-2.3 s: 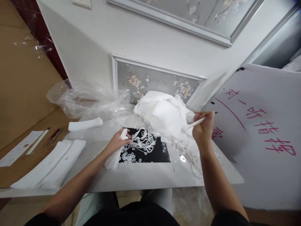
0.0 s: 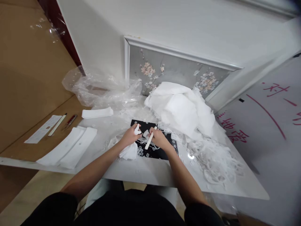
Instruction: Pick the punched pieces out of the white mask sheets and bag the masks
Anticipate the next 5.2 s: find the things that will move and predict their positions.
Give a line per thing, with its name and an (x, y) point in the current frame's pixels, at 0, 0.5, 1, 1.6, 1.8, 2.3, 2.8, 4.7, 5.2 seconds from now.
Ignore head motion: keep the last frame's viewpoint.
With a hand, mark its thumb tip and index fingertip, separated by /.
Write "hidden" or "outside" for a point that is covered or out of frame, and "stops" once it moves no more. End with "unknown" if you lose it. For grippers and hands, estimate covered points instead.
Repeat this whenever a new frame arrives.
stack of white mask sheets: (131, 146) (130, 143) (129, 140) (134, 135) (137, 142) (145, 148) (145, 153) (159, 149) (158, 151)
white pen-shaped picking tool: (150, 139) (165, 134) (156, 140) (143, 150) (160, 146) (172, 144) stops
right hand: (151, 135)/(151, 135) (166, 124)/(168, 129) unknown

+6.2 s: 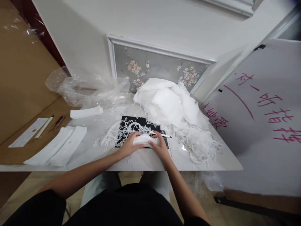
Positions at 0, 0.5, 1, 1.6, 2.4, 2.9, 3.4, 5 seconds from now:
stack of white mask sheets: (145, 141) (143, 143) (145, 146) (146, 145) (99, 119) (87, 119) (88, 120) hidden
left hand: (143, 143)/(142, 135) (131, 128)/(138, 132) (147, 154)/(146, 137) (139, 147)/(140, 142) unknown
right hand: (150, 141)/(154, 132) (156, 133)/(154, 135) (158, 130)/(152, 140) (153, 149)/(153, 145) (108, 117)/(112, 117) (94, 119)/(102, 117) (97, 113)/(106, 116) (124, 121)/(128, 114)

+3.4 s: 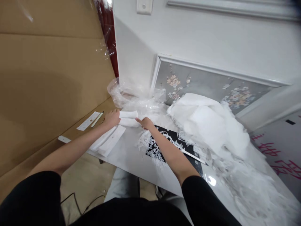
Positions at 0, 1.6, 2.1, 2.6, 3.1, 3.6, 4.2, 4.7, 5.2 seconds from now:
stack of white mask sheets: (128, 121) hidden (131, 107) (165, 145) (163, 158) (176, 159) (185, 178) (166, 167) (170, 161)
right hand: (137, 117)/(142, 121) (162, 131)/(165, 125) (152, 127)/(140, 135) (161, 139)/(156, 138) (150, 160)/(152, 156) (169, 161)/(169, 159) (176, 180)/(174, 175) (170, 181)/(166, 173) (181, 170)/(181, 164)

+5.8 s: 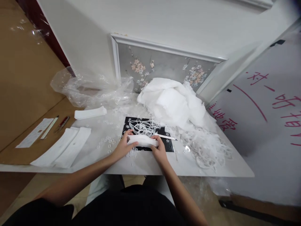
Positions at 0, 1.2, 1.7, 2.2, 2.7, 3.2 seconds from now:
stack of white mask sheets: (142, 141) (143, 144) (143, 142) (132, 117) (116, 125) (115, 129)
left hand: (136, 141)/(133, 130) (129, 131)/(137, 134) (126, 126)/(132, 133) (104, 131)/(132, 131) (112, 116)/(113, 110) (112, 125)/(115, 113)
right hand: (153, 147)/(152, 139) (152, 139)/(151, 137) (148, 143)/(150, 140) (129, 115)/(136, 117) (124, 131)/(128, 133) (126, 140)/(125, 122)

